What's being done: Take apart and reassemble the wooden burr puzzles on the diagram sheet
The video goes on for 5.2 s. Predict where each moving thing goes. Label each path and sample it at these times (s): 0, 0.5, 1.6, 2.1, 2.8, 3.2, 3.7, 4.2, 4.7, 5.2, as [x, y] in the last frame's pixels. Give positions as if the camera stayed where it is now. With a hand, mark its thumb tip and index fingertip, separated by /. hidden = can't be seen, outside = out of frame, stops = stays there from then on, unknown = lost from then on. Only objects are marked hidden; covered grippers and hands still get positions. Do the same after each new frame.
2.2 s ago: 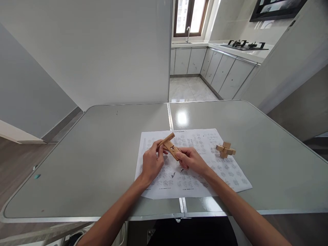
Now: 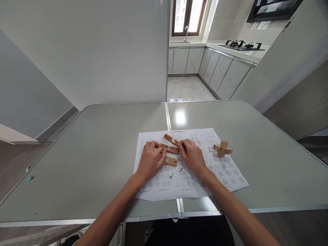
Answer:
flat wooden puzzle piece with slot: [170, 161] [168, 159] [166, 159] [157, 150] [159, 150] [159, 150] [157, 150] [155, 151] [153, 151] [156, 149]
flat notched wooden puzzle piece: [171, 139] [170, 144] [169, 146] hidden hidden hidden hidden hidden hidden hidden
flat notched wooden puzzle piece: [170, 149] [170, 151] [169, 151] [155, 143] [157, 142] [157, 142] [155, 143] [153, 144] [151, 145] [150, 145]
chunky light wooden burr puzzle: [223, 150] [223, 150] [223, 150] [223, 150] [223, 150] [223, 150] [225, 150] [224, 144] [185, 133] [180, 139]
left hand: [165, 150]/[163, 158] [163, 149]/[161, 152] [173, 159]/[170, 146] [163, 147]/[158, 139] [165, 148]/[162, 142] [164, 148]/[162, 143] [167, 152]/[162, 144] [166, 152]/[161, 144] [161, 153]/[152, 139] [163, 150]/[161, 143]
right hand: [178, 143]/[178, 148] [177, 144]/[176, 149] [176, 147]/[173, 144] [202, 129]/[194, 133] [224, 134]/[209, 139] [224, 135]/[213, 140] [224, 145]/[220, 148] [220, 141]/[217, 147] [182, 137]/[181, 142] [181, 144]/[183, 149]

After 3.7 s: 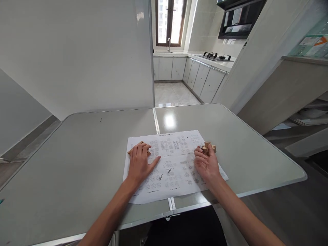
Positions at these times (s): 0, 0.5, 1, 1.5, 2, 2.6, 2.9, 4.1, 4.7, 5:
flat wooden puzzle piece with slot: [147, 155] [145, 155] [143, 156] [146, 153] [136, 157] stops
chunky light wooden burr puzzle: [209, 148] [207, 143] [172, 137] [169, 142] [164, 150] [162, 153] [159, 151] [162, 155] stops
left hand: [158, 156]/[152, 148] [156, 156]/[151, 149] [151, 158]/[143, 144] [153, 154]/[151, 148] [160, 158]/[157, 153] [165, 159]/[161, 147] [163, 160]/[156, 145] [166, 163]/[164, 149] [167, 165]/[164, 147] [166, 161]/[160, 145]
right hand: [207, 144]/[204, 147] [203, 141]/[201, 146] [170, 140]/[169, 145] [170, 146]/[172, 151] [169, 150]/[163, 149] [166, 155]/[163, 153] [170, 147]/[167, 144] [166, 151]/[171, 156] [168, 148]/[173, 156] [170, 144]/[173, 153]

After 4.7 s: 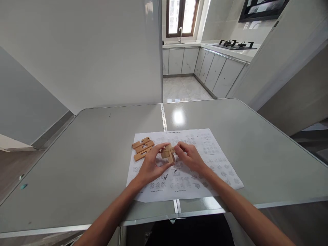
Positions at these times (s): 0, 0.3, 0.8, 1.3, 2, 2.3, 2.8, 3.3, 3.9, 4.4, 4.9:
flat wooden puzzle piece with slot: [142, 154] [142, 154] [142, 154] [142, 154] [142, 154] [142, 154] [142, 154] [142, 154] [135, 153] [130, 152] [139, 150]
chunky light wooden burr puzzle: [168, 153] [168, 152] [165, 151] [163, 161] [165, 163] [166, 164] [166, 165] [162, 167] [157, 161] [152, 156] [142, 159]
left hand: [173, 164]/[170, 145] [171, 160]/[166, 143] [168, 155]/[161, 140] [159, 158]/[156, 143] [159, 170]/[165, 150] [171, 181]/[171, 151] [174, 175]/[175, 156] [170, 171]/[167, 161] [162, 157]/[156, 159] [156, 153]/[151, 152] [167, 165]/[166, 170]
right hand: [175, 146]/[180, 156] [176, 143]/[180, 151] [173, 148]/[175, 149] [172, 157]/[172, 160] [170, 156]/[169, 155] [170, 154]/[169, 155] [175, 147]/[174, 150] stops

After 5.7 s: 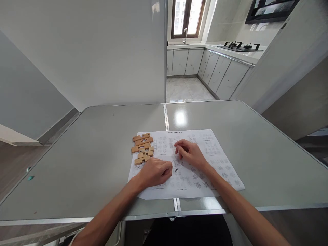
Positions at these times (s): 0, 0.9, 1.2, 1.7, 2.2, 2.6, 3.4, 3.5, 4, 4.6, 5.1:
left hand: [168, 168]/[164, 175] [165, 169]/[164, 175] [165, 168]/[164, 175] [165, 168]/[164, 174] [165, 168]/[164, 174] [165, 168]/[163, 173] [141, 141]/[140, 137] [141, 142]/[140, 136] [141, 146]/[143, 134] [140, 145]/[144, 135] [139, 143]/[143, 134]

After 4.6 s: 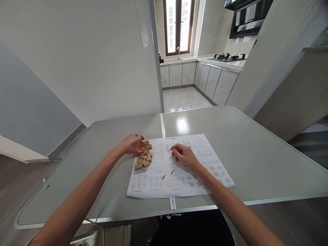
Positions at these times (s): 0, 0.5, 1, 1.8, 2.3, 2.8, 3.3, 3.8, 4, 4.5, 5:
flat wooden puzzle piece with slot: [143, 152] [143, 151] [142, 148] [142, 144] [142, 144] [142, 144] [143, 144] [148, 139] [165, 142] [167, 144] [164, 143]
flat notched wooden puzzle piece: [145, 143] [144, 142] [149, 141] [176, 138] [184, 134] [183, 135] [183, 135] [172, 146] [170, 148] stops
flat notched wooden puzzle piece: [146, 147] [145, 146] [152, 144] [169, 148] [182, 158] [179, 159] [179, 159] [179, 159] [179, 159] [177, 160] [178, 156]
left hand: [141, 152]/[144, 143] [139, 150]/[143, 142] [147, 146]/[149, 139] [173, 146]/[170, 142] [186, 156]/[184, 161] [154, 139]/[156, 139] [145, 145]/[139, 145] [150, 139]/[148, 142] [163, 144]/[163, 150] [167, 147]/[168, 152] [166, 146]/[167, 151]
right hand: [174, 150]/[172, 152] [173, 150]/[172, 152] [173, 149]/[172, 151] [180, 139]/[180, 145] [187, 135]/[189, 142] [187, 135]/[187, 140] [189, 133]/[187, 140] [175, 144]/[178, 150] [177, 145]/[176, 145] [174, 153]/[175, 153] [170, 159]/[177, 157]

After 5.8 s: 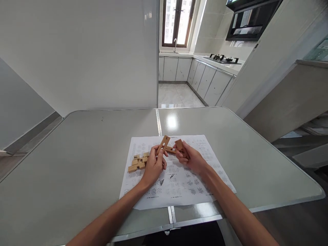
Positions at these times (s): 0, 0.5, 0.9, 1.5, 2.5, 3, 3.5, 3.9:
flat wooden puzzle piece with slot: [163, 145] [162, 145] [166, 145] [167, 145] [168, 146] stops
flat notched wooden puzzle piece: [181, 148] [174, 150] stops
left hand: [163, 149]/[164, 149] [162, 150]/[165, 145] [165, 151]/[167, 143] [167, 154]/[169, 142] [166, 154]/[170, 143] [168, 155]/[170, 143] stops
right hand: [182, 141]/[175, 149] [174, 150]/[169, 156] [173, 152]/[169, 159] [174, 151]/[171, 158] [174, 152]/[178, 161] stops

